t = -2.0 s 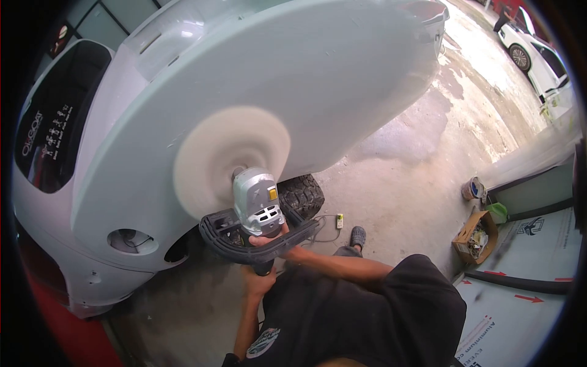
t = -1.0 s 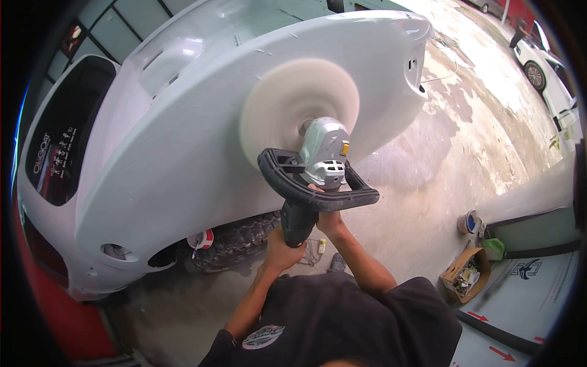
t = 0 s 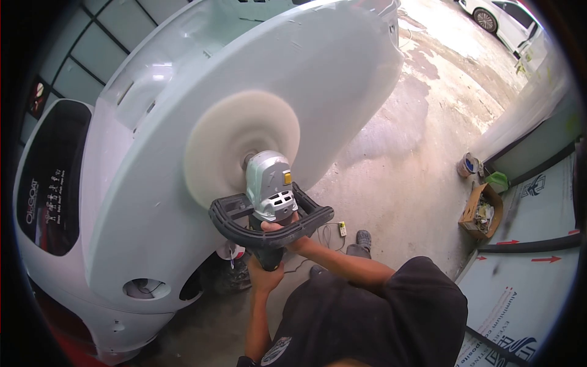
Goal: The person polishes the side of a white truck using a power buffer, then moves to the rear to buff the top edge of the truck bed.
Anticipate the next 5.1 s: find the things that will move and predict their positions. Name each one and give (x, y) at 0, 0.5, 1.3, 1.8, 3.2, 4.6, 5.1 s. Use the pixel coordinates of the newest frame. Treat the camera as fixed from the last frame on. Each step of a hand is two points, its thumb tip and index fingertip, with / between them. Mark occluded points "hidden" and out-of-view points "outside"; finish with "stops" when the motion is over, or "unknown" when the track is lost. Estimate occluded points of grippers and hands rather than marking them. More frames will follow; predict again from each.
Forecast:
power buffer with wool pad: (270, 186) (288, 170) (368, 118) (303, 179) (259, 212) (252, 182) (197, 209)
left hand: (283, 261)/(273, 250) (293, 243)/(283, 230) (344, 189)/(333, 175) (279, 249)/(273, 234) (276, 270)/(268, 260) (302, 267)/(287, 259) (281, 283)/(273, 277)
right hand: (260, 224)/(265, 209) (277, 207)/(284, 186) (374, 133)/(347, 129) (285, 210)/(286, 206) (243, 256)/(245, 239) (276, 221)/(285, 210) (212, 251)/(227, 233)

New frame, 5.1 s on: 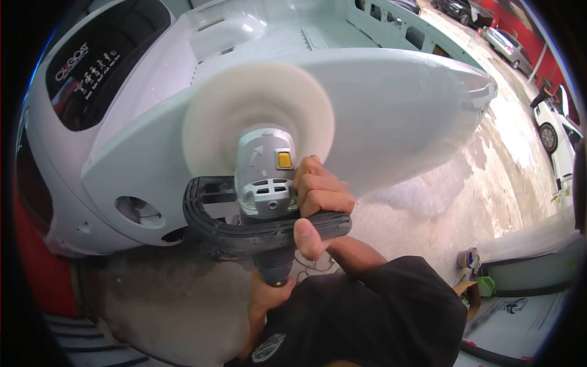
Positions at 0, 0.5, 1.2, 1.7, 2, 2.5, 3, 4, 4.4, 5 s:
power buffer with wool pad: (266, 172) (358, 139) (295, 147) (337, 131) (227, 153) (344, 127) (273, 147) (340, 162) (304, 167) (413, 152)
left hand: (292, 279)/(287, 270) (335, 259)/(326, 255) (303, 263)/(298, 265) (319, 252)/(313, 252) (268, 261)/(265, 260) (329, 246)/(321, 245) (289, 254)/(285, 252) (322, 248)/(315, 240) (315, 251)/(310, 244) (395, 232)/(393, 225)
right hand: (294, 225)/(312, 215) (407, 183)/(401, 186) (337, 195)/(345, 190) (388, 176)/(385, 177) (249, 205)/(277, 197) (398, 172)/(391, 174) (308, 201)/(325, 194) (399, 210)/(391, 202) (367, 219)/(367, 206) (467, 181)/(458, 177)

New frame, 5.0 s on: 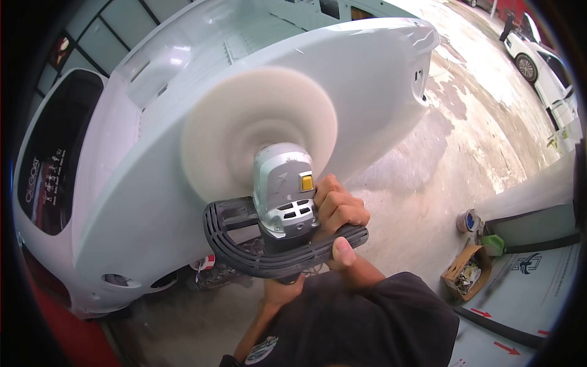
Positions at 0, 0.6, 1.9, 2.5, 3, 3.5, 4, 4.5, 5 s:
power buffer with wool pad: (284, 191) (347, 159) (215, 191) (281, 146) (205, 191) (343, 106) (194, 199) (237, 169) (331, 104)
left hand: (304, 272)/(299, 266) (321, 259)/(313, 240) (283, 282)/(277, 283) (307, 265)/(301, 268) (272, 282)/(270, 288) (332, 246)/(320, 230) (267, 287)/(264, 292) (297, 280)/(292, 285) (340, 255)/(329, 249)
right hand: (329, 245)/(330, 229) (390, 211)/(378, 202) (238, 259)/(259, 239) (337, 200)/(338, 194) (226, 258)/(250, 241) (418, 144)/(402, 154) (206, 266)/(228, 253) (282, 227)/(287, 218) (417, 139)/(398, 150)

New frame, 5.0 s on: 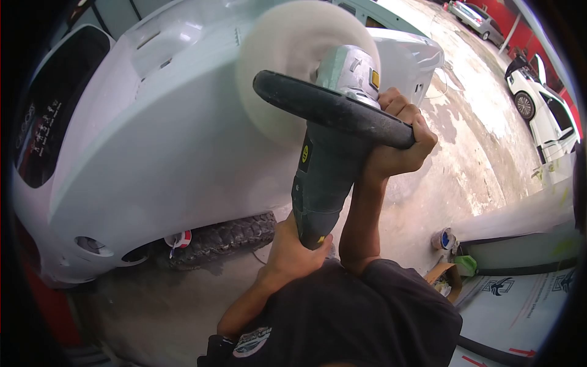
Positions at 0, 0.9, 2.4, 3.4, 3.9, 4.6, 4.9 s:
power buffer with wool pad: (347, 87) (357, 97) (386, 92) (333, 114) (252, 146) (120, 217) (110, 232)
left hand: (330, 233)/(320, 226) (327, 232)/(319, 231) (334, 224)/(327, 216) (305, 246)/(297, 235) (269, 268)/(262, 257) (188, 288)/(186, 291) (179, 288)/(176, 289)
right hand: (419, 123)/(400, 133) (421, 130)/(406, 142) (437, 125)/(423, 139) (394, 154)/(387, 161) (282, 199)/(294, 198) (108, 266)/(119, 263) (109, 277)/(118, 274)

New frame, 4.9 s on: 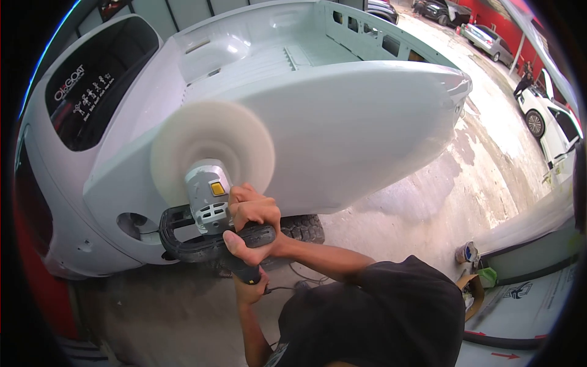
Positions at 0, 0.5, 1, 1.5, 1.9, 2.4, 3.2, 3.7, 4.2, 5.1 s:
power buffer with wool pad: (209, 197) (317, 165) (390, 143) (328, 154) (414, 124) (425, 120) (416, 125) (337, 155) (317, 160) (329, 162)
left hand: (265, 273)/(262, 274) (317, 247)/(311, 245) (365, 229)/(353, 219) (335, 248)/(323, 238) (386, 220)/(378, 210) (403, 215)/(384, 180) (388, 211)/(375, 176) (339, 237)/(312, 218) (345, 236)/(321, 219) (346, 260)/(309, 226)
right hand: (230, 236)/(248, 231) (372, 198)/(373, 194) (447, 171)/(437, 172) (409, 177)/(401, 180) (467, 146)/(458, 152) (465, 148)/(454, 153) (458, 151)/(448, 155) (399, 181)/(395, 183) (350, 224)/(331, 195) (326, 224)/(312, 212)

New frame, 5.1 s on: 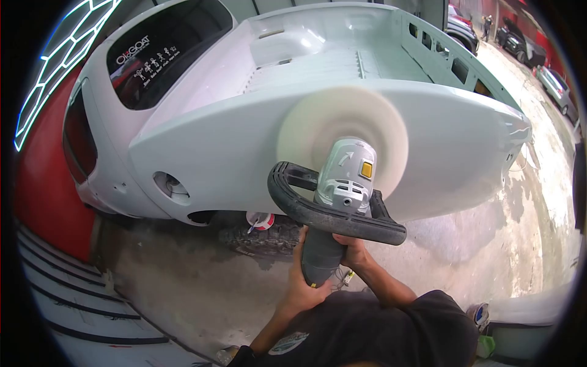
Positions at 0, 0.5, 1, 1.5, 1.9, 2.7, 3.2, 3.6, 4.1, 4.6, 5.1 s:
power buffer with wool pad: (346, 179) (241, 174) (269, 168) (390, 157) (478, 154) (395, 193) (277, 215) (410, 204) (374, 201) (248, 196) (402, 189)
left hand: (328, 279)/(305, 234) (260, 273)/(235, 246) (284, 277)/(258, 250) (373, 277)/(350, 236) (441, 257)/(429, 212) (365, 267)/(352, 234) (294, 273)/(279, 258) (368, 260)/(359, 233) (347, 268)/(331, 237) (279, 264)/(262, 251) (357, 262)/(342, 228)
right hand: (323, 238)/(316, 222) (229, 227)/(227, 218) (263, 224)/(254, 218) (395, 216)/(377, 207) (493, 199)/(458, 173) (405, 231)/(365, 211) (293, 234)/(276, 224) (413, 233)/(371, 211) (377, 234)/(341, 215) (247, 229)/(243, 218) (396, 231)/(355, 203)

